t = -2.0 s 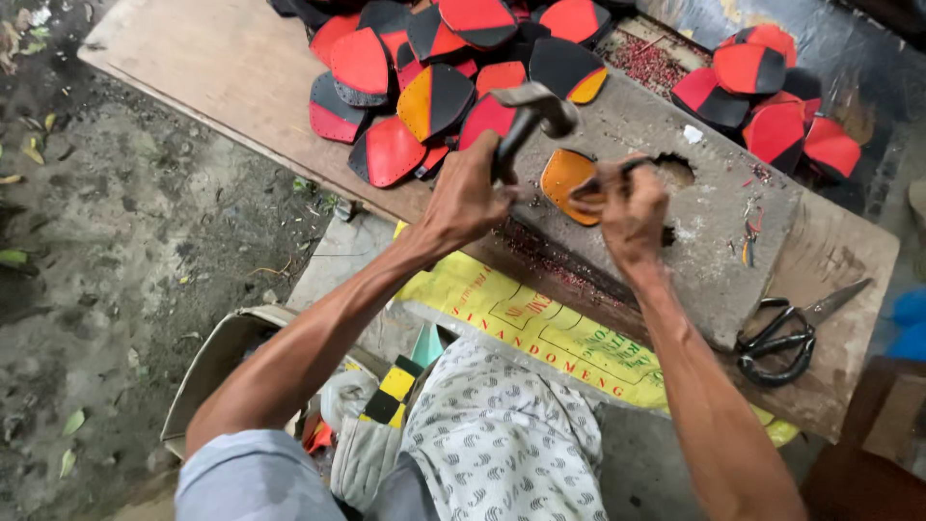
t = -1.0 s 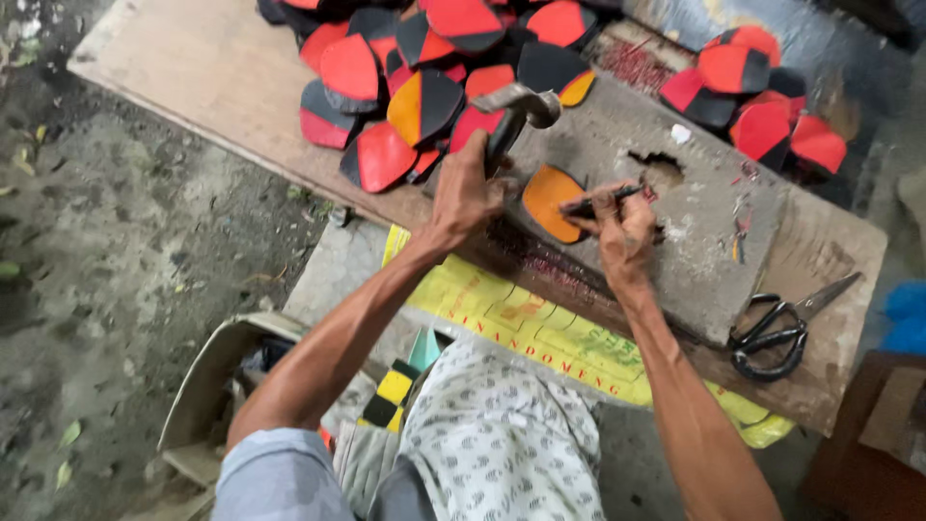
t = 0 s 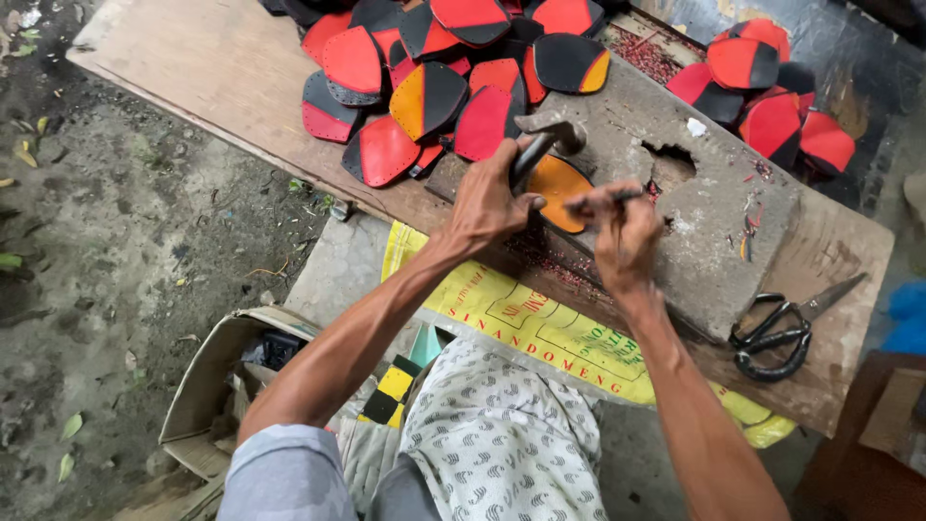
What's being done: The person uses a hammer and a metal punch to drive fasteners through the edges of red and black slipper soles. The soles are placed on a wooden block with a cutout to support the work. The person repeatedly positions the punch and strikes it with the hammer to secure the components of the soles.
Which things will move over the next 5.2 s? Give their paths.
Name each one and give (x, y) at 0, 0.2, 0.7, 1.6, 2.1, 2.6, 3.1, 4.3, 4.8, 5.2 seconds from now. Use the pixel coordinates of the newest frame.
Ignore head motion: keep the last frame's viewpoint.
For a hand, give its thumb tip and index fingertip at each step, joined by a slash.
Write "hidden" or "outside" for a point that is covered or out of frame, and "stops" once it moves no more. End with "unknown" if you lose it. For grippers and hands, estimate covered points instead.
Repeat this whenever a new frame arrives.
claw hammer: (527, 156) (533, 155) (501, 127) (525, 127) (534, 115) (542, 122) (532, 118) (503, 159) (552, 122) (575, 114)
metal punch: (606, 200) (609, 189) (607, 194) (594, 208) (610, 192) (599, 173) (576, 188) (565, 179) (571, 174) (577, 171)
orange and black leather piece: (558, 192) (563, 190) (564, 194) (563, 188) (565, 182) (567, 182) (569, 181) (571, 177) (576, 181) (580, 178)
left hand: (540, 197)/(525, 143) (543, 195)/(528, 147) (506, 134)/(488, 130) (539, 184)/(509, 150) (539, 166)/(511, 136) (542, 185)/(521, 137) (530, 149)/(513, 122) (508, 183)/(481, 185) (547, 150)/(511, 153) (567, 144)/(534, 143)
right hand: (594, 195)/(589, 200) (614, 176)/(602, 188) (591, 199)/(612, 178) (568, 213)/(586, 201) (601, 187)/(598, 192) (591, 172)/(593, 172) (568, 176)/(567, 183) (548, 175)/(556, 181) (562, 173)/(564, 178) (563, 168)/(564, 170)

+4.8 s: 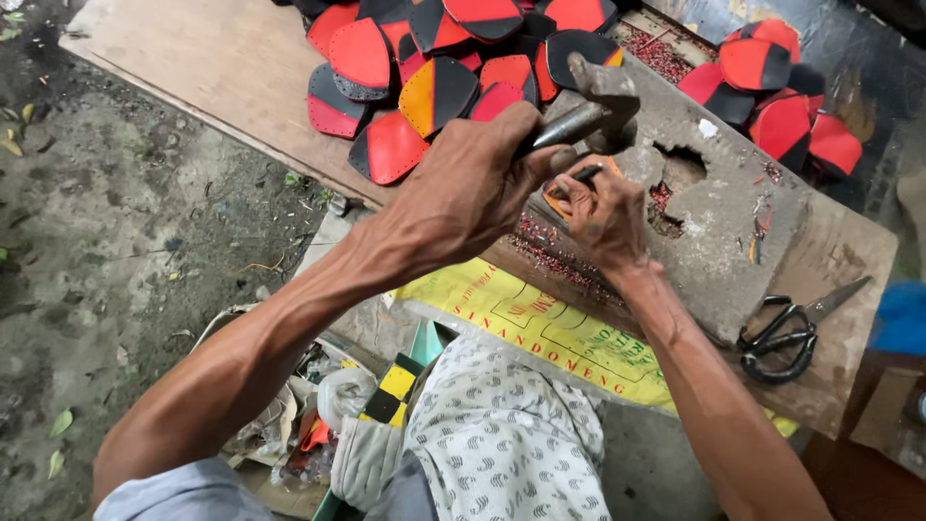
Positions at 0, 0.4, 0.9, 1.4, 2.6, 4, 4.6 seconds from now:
claw hammer: (564, 127) (589, 119) (570, 162) hidden hidden (588, 163) (560, 153)
metal punch: (577, 178) (584, 175) (574, 174) (564, 173) (579, 175) hidden (598, 190)
left hand: (558, 156)/(520, 157) (581, 150)/(545, 148) (570, 164)/(549, 145) (607, 129)/(564, 111) (593, 165)/(571, 147) (583, 189)/(550, 179) (559, 174)/(519, 171)
right hand: (569, 176)/(569, 182) (570, 172)/(570, 174) (563, 181)/(563, 168) (556, 180)/(560, 177) (566, 179)/(568, 187) (575, 198)/(576, 200) (591, 184)/(590, 186)

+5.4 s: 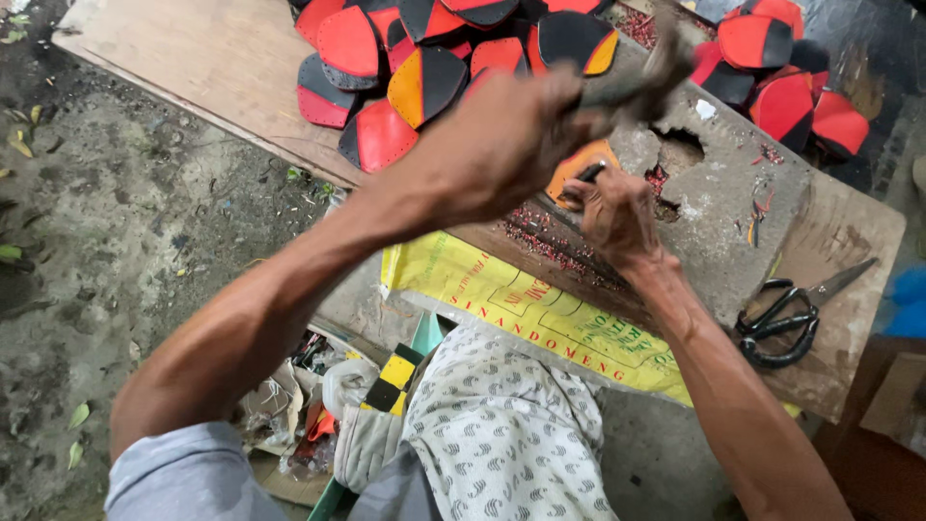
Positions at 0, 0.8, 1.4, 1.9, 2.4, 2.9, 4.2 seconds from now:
claw hammer: (608, 98) (523, 149) (509, 132) (582, 61) (558, 127) (551, 121) (534, 104)
metal punch: (587, 174) (591, 167) (580, 167) (568, 166) (577, 165) (585, 164) (584, 159)
orange and black leather piece: (582, 172) (573, 170) (567, 165) (569, 166) (560, 179) (564, 167) (569, 168)
left hand: (609, 119)/(581, 112) (521, 155)/(489, 155) (502, 154)/(477, 156) (582, 95)/(544, 104) (529, 164)/(524, 147) (545, 143)/(513, 146) (530, 130)/(493, 135)
right hand: (574, 176)/(577, 187) (572, 156)/(576, 161) (576, 162)/(571, 165) (553, 163)/(560, 170) (565, 156)/(564, 164) (578, 162)/(575, 151) (563, 148)/(572, 160)

